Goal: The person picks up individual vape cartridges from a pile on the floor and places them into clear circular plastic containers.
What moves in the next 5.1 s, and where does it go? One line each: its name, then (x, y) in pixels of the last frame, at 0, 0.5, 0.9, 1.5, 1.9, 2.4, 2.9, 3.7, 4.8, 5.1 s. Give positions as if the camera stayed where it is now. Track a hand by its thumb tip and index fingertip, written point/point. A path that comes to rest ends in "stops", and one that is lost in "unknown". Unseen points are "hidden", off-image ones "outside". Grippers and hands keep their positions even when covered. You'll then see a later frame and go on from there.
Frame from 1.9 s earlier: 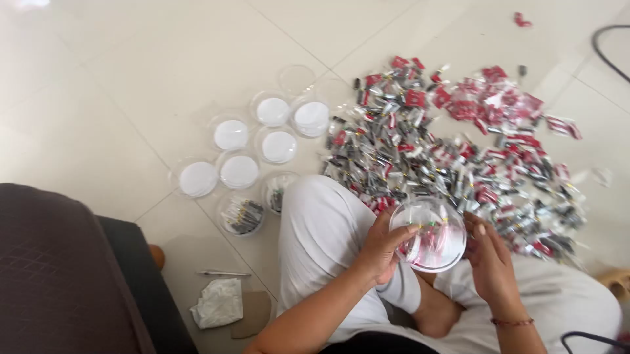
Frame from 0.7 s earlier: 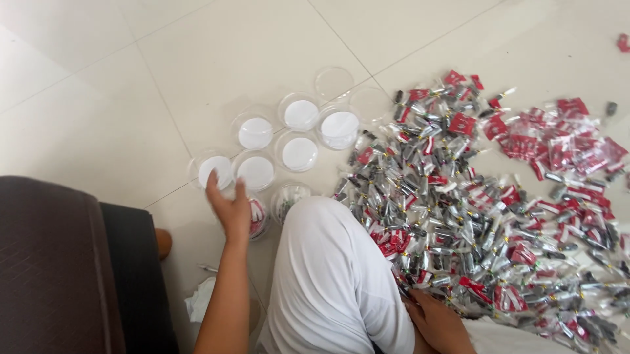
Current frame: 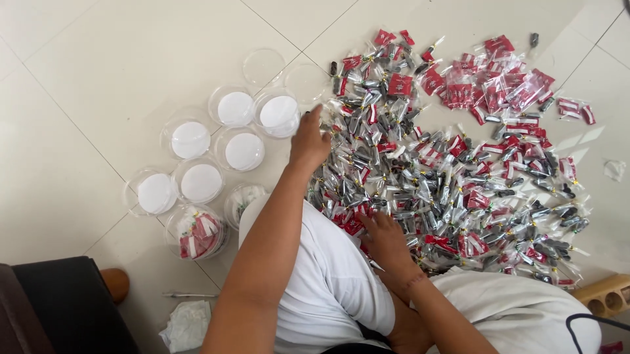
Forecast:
pile of wrapped cartridges and red packets: (428, 187) (425, 182) (432, 176) (428, 180) (412, 187) (412, 172) (412, 162) (410, 168) (406, 163) (408, 164)
left hand: (328, 136)/(322, 107) (313, 129)/(306, 104) (349, 159)/(339, 148) (390, 183)/(376, 166) (371, 274)/(356, 248) (378, 219)/(383, 207) (396, 175)/(394, 173) (404, 184)/(409, 152) (374, 194)/(372, 159) (247, 154)/(248, 144)
right hand: (364, 236)/(360, 217) (394, 222)/(389, 205) (484, 206)/(516, 196) (480, 187)/(478, 172) (420, 276)/(462, 235) (413, 227)/(429, 218) (568, 173)/(595, 189) (456, 178)/(455, 173) (447, 210)/(440, 197) (489, 208)/(486, 199)

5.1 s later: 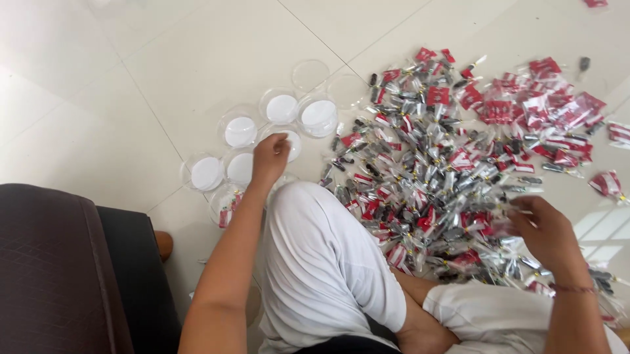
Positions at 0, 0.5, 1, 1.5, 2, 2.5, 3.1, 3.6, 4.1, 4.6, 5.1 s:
clear round container with white liner: (318, 115) (318, 115) (318, 115) (334, 105) (422, 176) (416, 145) (417, 170) (454, 213) (443, 215) (406, 161) (409, 165)
wrapped dark cartridge: hidden hidden hidden (495, 208) (497, 200) (472, 212) (452, 215) (448, 220) (433, 225) (402, 181) (404, 185)
left hand: (286, 143)/(288, 136) (310, 151)/(276, 122) (308, 147)/(294, 120) (318, 114)/(311, 117) (394, 161)/(392, 146) (390, 145)/(389, 146) (409, 174)/(401, 164) (443, 203)/(438, 202) (433, 213)/(429, 203) (399, 168)/(390, 157) (402, 170)/(392, 161)
right hand: (514, 214)/(512, 206) (473, 248)/(472, 242) (467, 244)/(466, 234) (502, 213)/(504, 210) (497, 222)/(499, 216) (487, 224)/(472, 216) (445, 218)/(453, 220) (451, 216)/(450, 202) (461, 216)/(456, 210) (459, 234)/(470, 235) (499, 213)/(501, 216)

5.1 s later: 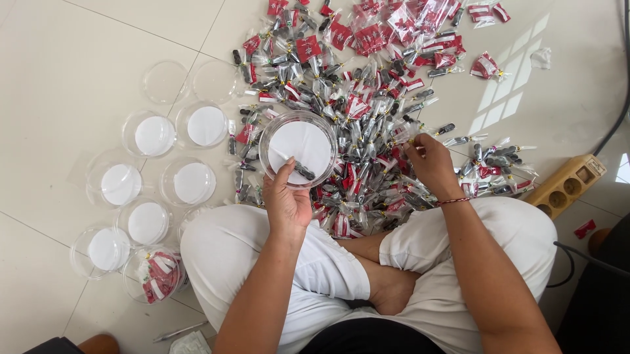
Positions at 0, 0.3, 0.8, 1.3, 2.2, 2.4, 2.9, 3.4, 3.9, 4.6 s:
clear round container with white liner: (298, 149) (302, 151) (338, 162) (354, 167) (317, 152) (315, 153) (317, 153) (329, 160) (348, 169) (340, 164)
wrapped dark cartridge: (303, 171) (307, 172) (336, 181) (349, 189) (317, 177) (315, 177) (318, 177) (328, 184) hidden hidden
wrapped dark cartridge: (405, 145) (401, 141) (392, 146) (356, 183) (321, 169) (320, 169) (322, 169) (333, 176) hidden hidden
wrapped dark cartridge: hidden hidden hidden hidden hidden hidden hidden (383, 151) (351, 181) (350, 170)
left hand: (293, 159)/(281, 152) (298, 161)/(284, 152) (332, 167)/(318, 160) (351, 176)/(338, 169) (318, 160)/(297, 150) (316, 161)/(295, 150) (319, 160)/(299, 150) (328, 168)/(313, 159) (348, 175)/(335, 169) (337, 171)/(323, 165)
right hand: (406, 145)/(410, 146) (408, 146)/(407, 143) (394, 152)/(395, 142) (364, 178)/(361, 173) (374, 181)/(382, 172) (390, 170)/(387, 165) (362, 196)/(355, 198) (379, 153)/(385, 151) (357, 175)/(359, 168) (393, 146)/(393, 137)

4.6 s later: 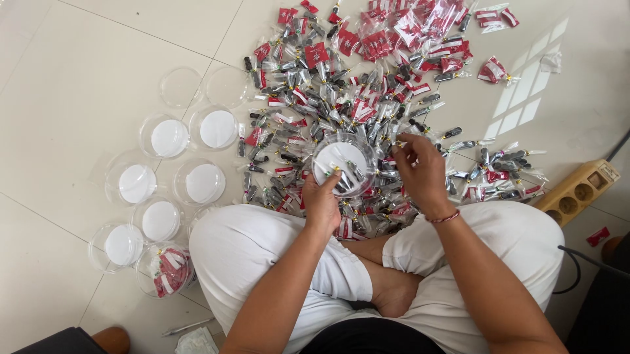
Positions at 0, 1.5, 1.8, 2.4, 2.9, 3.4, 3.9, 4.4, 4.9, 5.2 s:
clear round container with white liner: (344, 165) (331, 161) (349, 170) (350, 171) (348, 169) (330, 159) (326, 157) (326, 157) (338, 164) (343, 162)
wrapped dark cartridge: hidden (392, 146) (368, 150) (361, 178) (364, 168) (346, 154) (341, 152) (342, 152) (353, 160) (357, 159)
wrapped dark cartridge: hidden hidden hidden hidden hidden hidden hidden (359, 219) (386, 149) (377, 163)
left hand: (340, 172)/(328, 166) (328, 168)/(314, 161) (345, 174)/(332, 169) (348, 176)/(334, 172) (345, 171)/(334, 167) (326, 166)/(312, 156) (320, 162)/(305, 154) (322, 162)/(307, 154) (322, 162)/(319, 160) (319, 160)/(329, 165)
right hand: (396, 148)/(396, 139) (398, 152)/(394, 150) (373, 164)/(376, 150) (368, 173)/(366, 169) (376, 159)/(376, 158) (384, 195)/(373, 196) (378, 217)/(377, 209) (359, 221)/(364, 217) (386, 161)/(387, 162) (380, 167)/(378, 155)

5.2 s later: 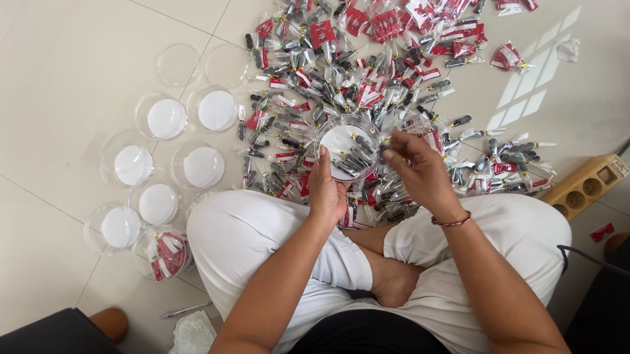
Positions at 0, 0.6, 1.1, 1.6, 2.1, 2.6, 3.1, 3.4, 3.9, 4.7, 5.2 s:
clear round container with white liner: (348, 148) (362, 149) (363, 155) (351, 149) (327, 138) (324, 136) (325, 137) (325, 137) (330, 140) (358, 150) (350, 147)
wrapped dark cartridge: (385, 149) (356, 168) (359, 171) (348, 166) (329, 156) hidden hidden hidden hidden hidden hidden
wrapped dark cartridge: hidden hidden hidden hidden hidden hidden hidden (381, 178) (399, 141) (358, 162) (357, 159)
left hand: (323, 144)/(333, 150) (331, 149)/(346, 152) (354, 160)/(351, 158) (337, 160)/(334, 154) (316, 148)/(310, 142) (313, 147)/(307, 142) (314, 148)/(307, 142) (314, 146)/(307, 141) (319, 150)/(312, 146) (349, 157)/(341, 154) (346, 152)/(335, 150)
right hand: (388, 154)/(387, 141) (358, 171)/(357, 169) (363, 172)/(363, 165) (402, 139)/(400, 133) (382, 188)/(380, 178) (388, 165)/(390, 158) (382, 198)/(382, 200) (388, 188)/(380, 181) (406, 141)/(407, 141) (363, 162)/(363, 161) (400, 135)/(400, 130)

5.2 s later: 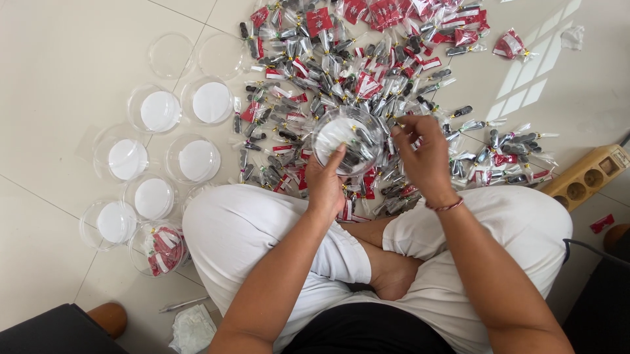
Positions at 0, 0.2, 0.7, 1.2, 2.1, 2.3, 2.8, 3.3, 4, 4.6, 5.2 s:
clear round container with white liner: (348, 142) (334, 136) (330, 137) (326, 138) (330, 138) (330, 139) (343, 143) (351, 146) (329, 135) (324, 135) (337, 141)
wrapped dark cartridge: (354, 153) (339, 150) hidden hidden hidden hidden hidden hidden hidden hidden hidden
wrapped dark cartridge: hidden hidden hidden (378, 168) (390, 145) (385, 140) (384, 125) (359, 155) (338, 144) (333, 143) (346, 149)
wrapped dark cartridge: hidden hidden hidden hidden hidden hidden hidden hidden hidden (383, 148) (393, 135)
left hand: (343, 146)/(332, 145) (329, 142)/(317, 141) (325, 141)/(312, 139) (324, 143)/(310, 140) (327, 141)/(314, 140) (326, 142)/(313, 140) (343, 146)/(330, 146) (351, 150)/(336, 148) (327, 142)/(313, 140) (322, 141)/(309, 138) (337, 146)/(323, 145)
right hand: (399, 128)/(398, 123) (399, 157)/(393, 155) (383, 176)/(377, 176) (384, 188)/(383, 184) (384, 154)/(391, 139) (388, 143)/(393, 136) (392, 134)/(394, 125) (363, 156)/(361, 149) (397, 171)/(385, 171) (391, 156)/(386, 152) (395, 141)/(387, 131)

